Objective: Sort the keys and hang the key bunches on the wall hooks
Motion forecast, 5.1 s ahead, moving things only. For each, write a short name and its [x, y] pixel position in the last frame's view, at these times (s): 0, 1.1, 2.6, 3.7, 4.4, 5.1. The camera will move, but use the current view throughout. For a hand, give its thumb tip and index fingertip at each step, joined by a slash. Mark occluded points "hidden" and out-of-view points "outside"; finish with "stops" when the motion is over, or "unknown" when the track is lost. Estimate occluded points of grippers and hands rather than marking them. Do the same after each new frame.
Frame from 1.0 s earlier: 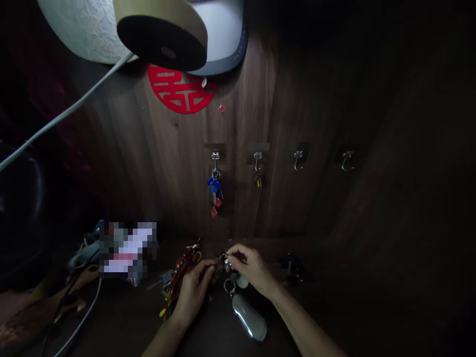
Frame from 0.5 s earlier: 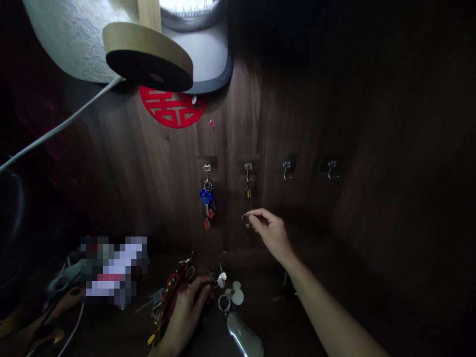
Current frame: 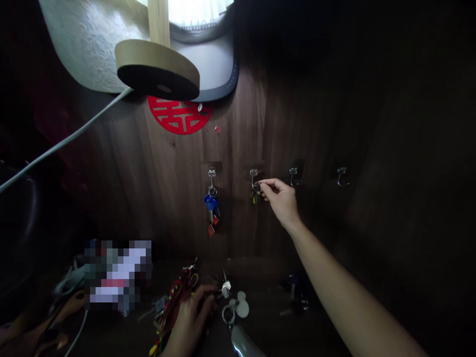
left hand: [213, 296]/[218, 292] [214, 298]/[219, 295] [204, 298]/[209, 288] [216, 298]/[219, 286] [211, 295]/[215, 302] [212, 299]/[210, 314]
right hand: [261, 185]/[258, 185] [261, 221]/[260, 216] [240, 274]/[236, 274] [218, 302]/[212, 278] [225, 285]/[218, 280] [228, 286]/[218, 282]

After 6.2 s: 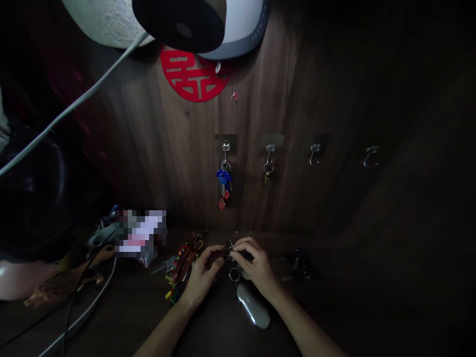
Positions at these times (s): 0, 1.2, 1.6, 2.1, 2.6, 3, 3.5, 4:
small dark key bunch: [228, 255] [227, 257] [227, 257] [228, 255] [226, 255] [226, 255] [240, 246] [269, 198]
left hand: [225, 259]/[225, 252] [226, 259]/[232, 273] [223, 257]/[231, 275] [223, 258]/[225, 254] [221, 256]/[218, 264] [222, 256]/[221, 261] stops
right hand: [233, 252]/[232, 255] [234, 254]/[231, 258] [237, 257]/[231, 260] [235, 258]/[230, 261] [235, 259]/[226, 263] [233, 259]/[227, 264] [243, 242]/[244, 246] [274, 192]/[274, 195]

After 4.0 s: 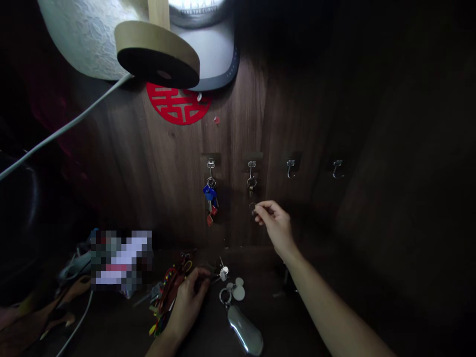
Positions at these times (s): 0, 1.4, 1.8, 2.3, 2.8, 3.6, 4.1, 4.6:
small dark key bunch: [254, 212] [251, 187] stops
left hand: [210, 278]/[211, 278] [209, 280]/[212, 281] [210, 287]/[216, 272] [205, 285]/[207, 267] [211, 285]/[213, 272] [211, 275]/[211, 281] [210, 273]/[214, 271] [216, 280]/[218, 271]
right hand: [256, 206]/[257, 209] [254, 217]/[253, 218] [244, 256]/[241, 258] [233, 278]/[226, 275] [231, 275]/[229, 281] [219, 286]/[212, 271] [223, 276]/[214, 270] [226, 269]/[220, 265]

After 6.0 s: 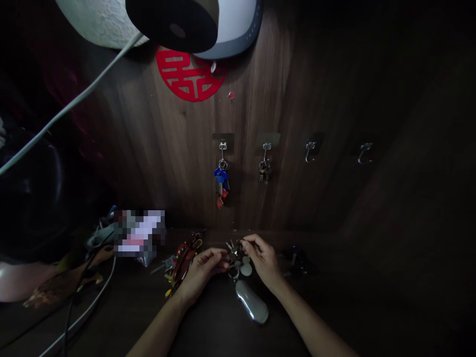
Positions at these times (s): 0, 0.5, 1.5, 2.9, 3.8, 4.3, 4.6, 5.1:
small metal key bunch: [239, 250] [258, 230] [264, 171] stops
bunch of broad silver keys: hidden hidden hidden [222, 260] [203, 262] [203, 259] [212, 260] [217, 261]
bunch of slim silver keys: [235, 252] [235, 252] [235, 252] [242, 255] [246, 247] [244, 249] [242, 248] [242, 242]
left hand: [223, 254]/[228, 254] [228, 259]/[229, 259] [227, 255]/[227, 255] [224, 262]/[230, 253] [197, 263]/[200, 259] [203, 258]/[201, 262] [210, 251]/[207, 257] [217, 250]/[212, 259]
right hand: [244, 243]/[242, 245] [263, 224]/[260, 227] [269, 161]/[270, 164] [250, 258]/[239, 254] [255, 255]/[247, 254] [254, 257]/[246, 255] [251, 252]/[241, 253] [222, 265]/[218, 255]

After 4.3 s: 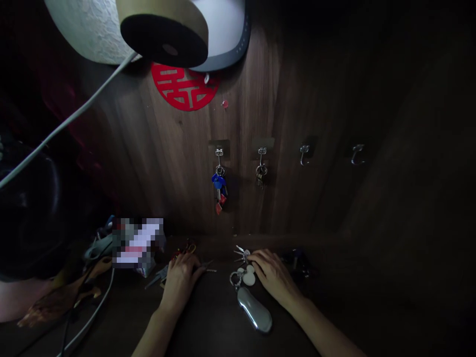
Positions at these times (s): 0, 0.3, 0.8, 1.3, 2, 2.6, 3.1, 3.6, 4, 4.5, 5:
bunch of broad silver keys: [204, 268] [213, 268] [218, 269] [229, 269] [227, 263] [234, 258] [259, 217] [266, 177] stops
left hand: [203, 267]/[202, 271] [210, 259]/[208, 266] [217, 257]/[213, 267] [223, 259]/[225, 263] [227, 262]/[228, 271] [223, 262]/[225, 266] [227, 272]/[230, 275] stops
right hand: [255, 263]/[246, 261] [251, 258]/[242, 260] [222, 273]/[219, 263] [234, 262]/[230, 260] [234, 259]/[230, 258] [243, 251]/[241, 256] [263, 208]/[262, 212] [266, 163]/[265, 167] [267, 170]/[266, 173] [266, 221]/[263, 222] [256, 253]/[250, 253]

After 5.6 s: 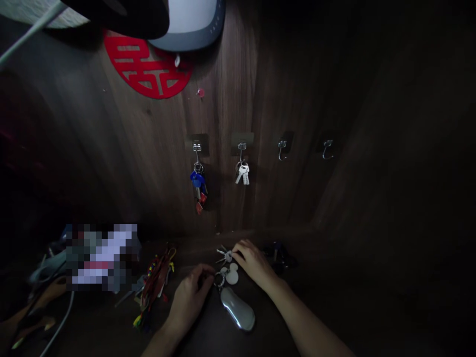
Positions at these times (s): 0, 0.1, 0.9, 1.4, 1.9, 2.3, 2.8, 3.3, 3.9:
bunch of slim silver keys: [226, 255] [225, 258] [208, 270] [203, 272] [204, 273] [202, 273] [202, 271] [206, 271] [207, 273]
left hand: [209, 276]/[214, 276] [209, 275]/[213, 273] [213, 270]/[216, 267] [210, 265]/[210, 269] [208, 264]/[210, 273] [206, 263]/[209, 273] [206, 262]/[209, 274] [209, 263]/[213, 277] [211, 265]/[213, 278]
right hand: [234, 253]/[231, 258] [232, 253]/[230, 258] [217, 259]/[216, 262] [214, 274]/[206, 259] [219, 261]/[212, 261] [221, 261]/[212, 257] [215, 272]/[210, 272] [217, 270]/[215, 273] [221, 268]/[216, 272]

